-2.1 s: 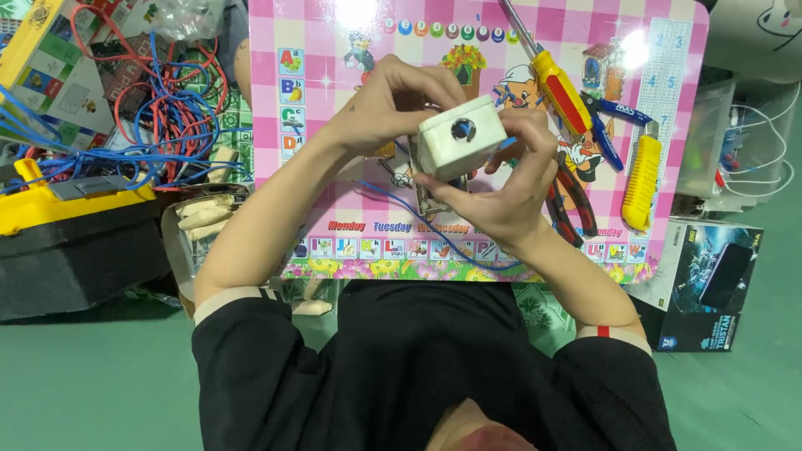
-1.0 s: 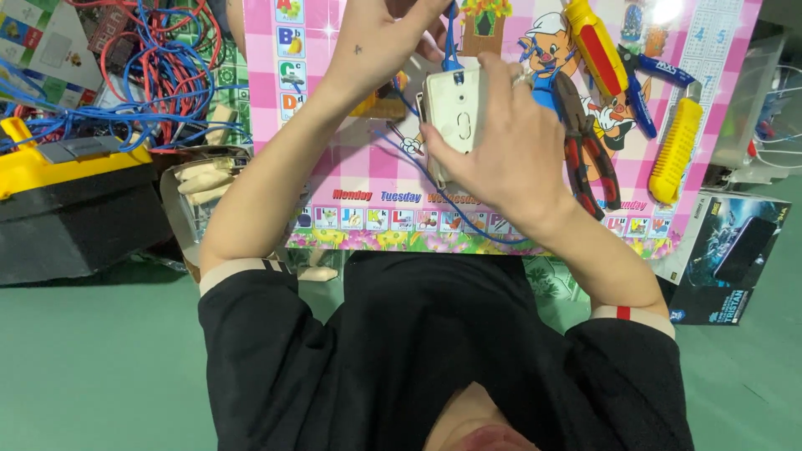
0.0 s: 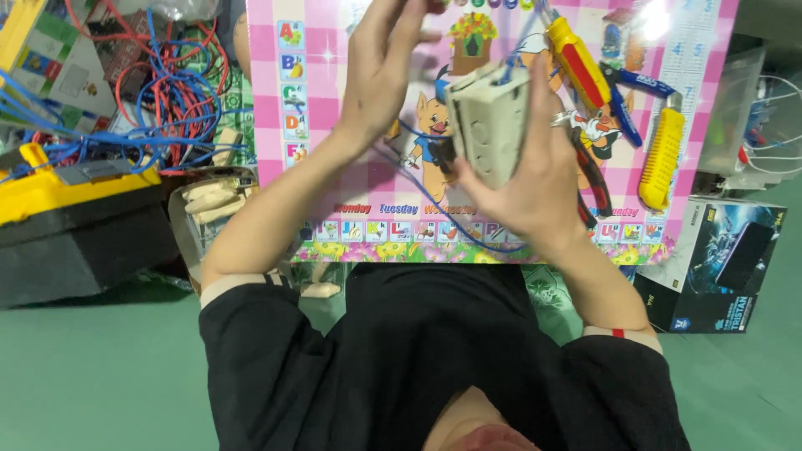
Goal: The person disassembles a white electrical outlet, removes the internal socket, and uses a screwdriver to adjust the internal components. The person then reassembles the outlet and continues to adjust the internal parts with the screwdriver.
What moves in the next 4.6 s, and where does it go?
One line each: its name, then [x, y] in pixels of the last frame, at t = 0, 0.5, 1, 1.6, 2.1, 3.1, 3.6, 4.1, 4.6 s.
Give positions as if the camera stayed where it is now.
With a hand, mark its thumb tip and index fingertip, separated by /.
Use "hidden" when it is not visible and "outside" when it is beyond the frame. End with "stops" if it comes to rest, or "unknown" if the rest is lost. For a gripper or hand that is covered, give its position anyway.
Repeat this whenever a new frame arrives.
white outlet box with blue wires: [490, 123] [529, 92] [529, 99] [517, 99] [524, 92] [504, 85] [511, 131] [516, 123] [511, 121]
left hand: [416, 4]/outside [497, 116]/[510, 50] [503, 133]/[514, 65] [506, 147]/[506, 64] [516, 148]/[511, 49] [508, 137]/[490, 37] [491, 153]/[541, 56] [517, 137]/[542, 43] [495, 90]/[514, 62]
right hand: [457, 154]/[543, 64] [487, 118]/[584, 72] [481, 127]/[581, 73] [493, 141]/[572, 84] [503, 140]/[581, 75] [520, 145]/[577, 56] [550, 110]/[553, 107] [550, 87]/[548, 95] [541, 95]/[557, 95]

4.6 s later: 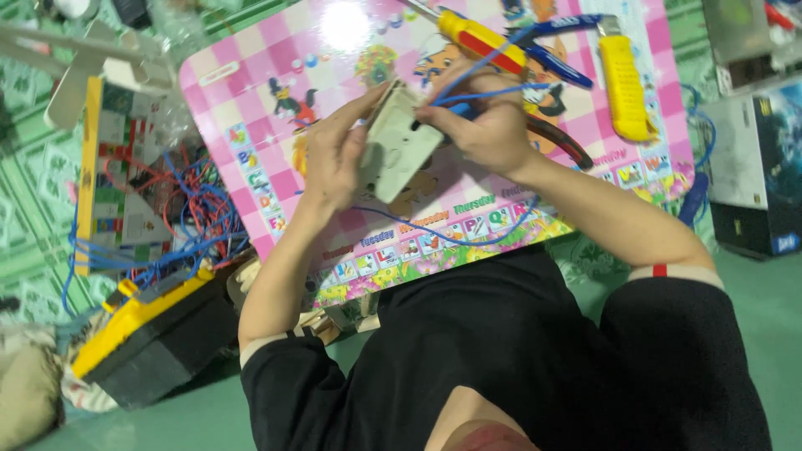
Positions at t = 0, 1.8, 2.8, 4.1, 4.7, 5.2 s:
white outlet box with blue wires: [400, 142] [386, 139] [378, 145] [374, 148] [361, 155] [361, 155]
white socket plate with black terminals: hidden hidden hidden outside [634, 52] [447, 72]
left hand: [362, 127]/[385, 89] [383, 178]/[373, 93] [374, 185]/[364, 100] [371, 195]/[361, 102] [388, 174]/[352, 64] [415, 173]/[347, 72]

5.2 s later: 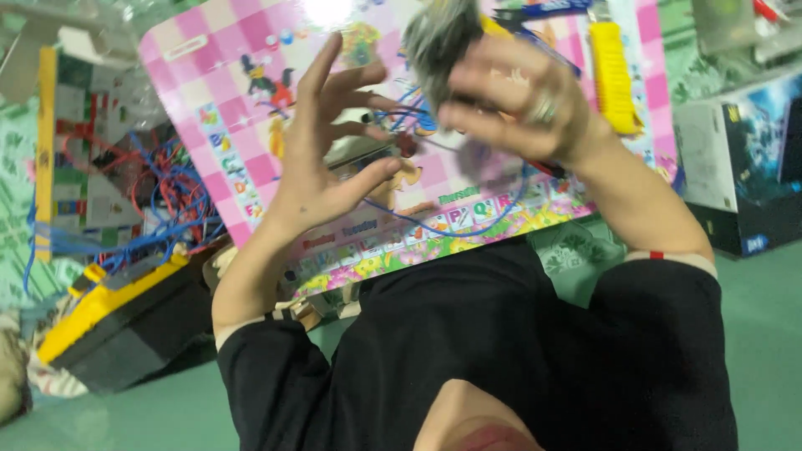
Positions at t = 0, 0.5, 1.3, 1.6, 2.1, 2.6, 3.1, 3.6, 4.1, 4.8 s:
white socket plate with black terminals: [444, 48] [395, 99] [403, 90] [402, 91] [404, 96] [413, 108] [418, 108] [419, 119] stops
left hand: [407, 159]/[333, 43] [394, 142]/[336, 56] [387, 125]/[339, 50] [388, 125]/[340, 51] [385, 131]/[346, 64] [398, 144]/[374, 95] [401, 145]/[382, 94] [406, 152]/[388, 109] [408, 151]/[389, 113] [398, 146]/[394, 116]
right hand: [456, 112]/[447, 104] [427, 163]/[452, 98] [439, 154]/[469, 97] [439, 154]/[473, 88] [433, 146]/[461, 85] [444, 130]/[464, 87] [440, 132]/[484, 89] [457, 121]/[474, 92] [449, 107]/[470, 90] [463, 102]/[475, 102]

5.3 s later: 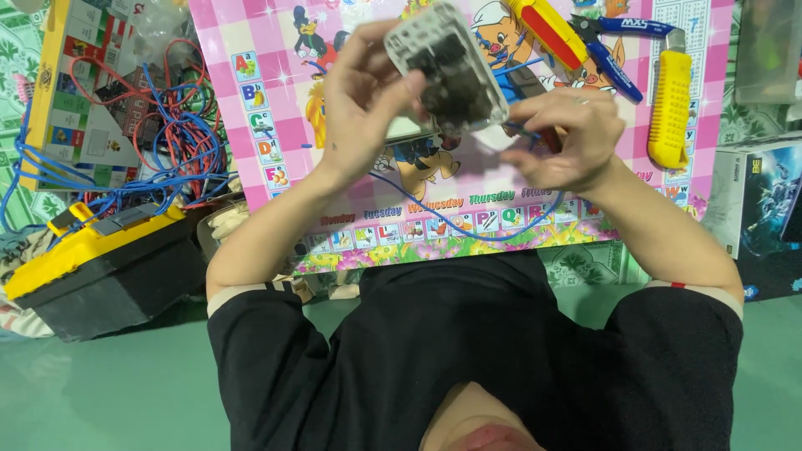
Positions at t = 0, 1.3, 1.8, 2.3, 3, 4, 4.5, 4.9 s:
white socket plate with black terminals: [447, 71] [383, 28] [367, 40] [366, 34] [365, 63] [352, 47] [347, 41] [331, 24]
yellow and red screwdriver: [544, 29] [544, 29] [544, 29] [544, 29] [544, 29] [626, 35] [577, 47] [540, 57]
left hand: [420, 80]/[408, 38] [353, 29]/outside [346, 18]/outside [346, 17]/outside [361, 41]/outside unknown

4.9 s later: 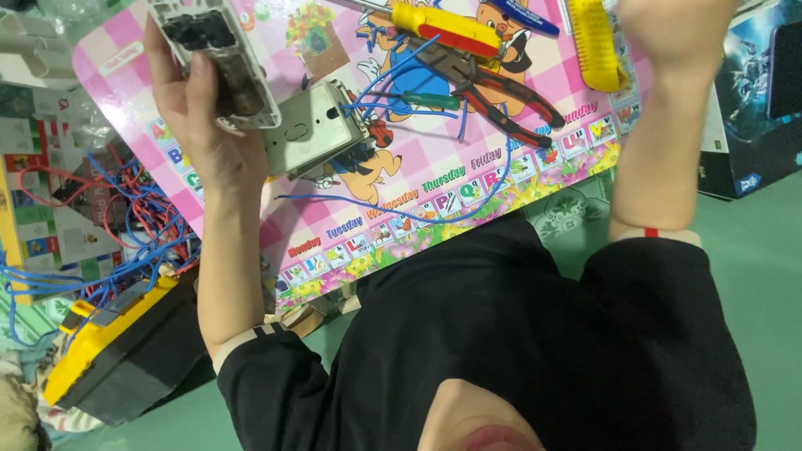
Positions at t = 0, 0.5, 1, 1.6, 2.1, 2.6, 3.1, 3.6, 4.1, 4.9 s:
white socket plate with black terminals: [218, 63] [265, 67] [277, 80] [319, 100] [332, 112] [337, 116] [338, 117] [341, 117] [340, 117] [350, 114]
small green screwdriver: [427, 100] [431, 104] [452, 56] [451, 93] [450, 92] [441, 97] [440, 97] [442, 96] [444, 99] [450, 85]
left hand: [207, 65]/[157, 6] [269, 78]/[217, 24] [289, 101]/[247, 36] [305, 105]/[288, 34] [328, 105]/[331, 50] [340, 109]/[353, 83] [346, 115]/[351, 83] [348, 115]/[356, 86] [350, 115]/[357, 88] [363, 118]/[371, 92]

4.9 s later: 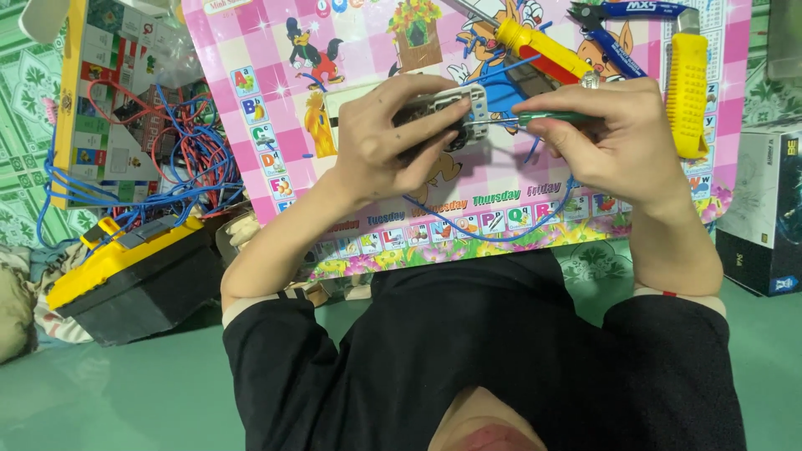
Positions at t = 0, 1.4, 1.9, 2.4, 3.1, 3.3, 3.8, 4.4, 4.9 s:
right hand: [532, 118]/[522, 107] [547, 110]/[550, 60] [540, 118]/[563, 42] [544, 110]/[555, 48] [542, 116]/[553, 35] [532, 100]/[537, 47] [544, 94]/[551, 43] [542, 93]/[557, 49] [552, 79]/[560, 43]

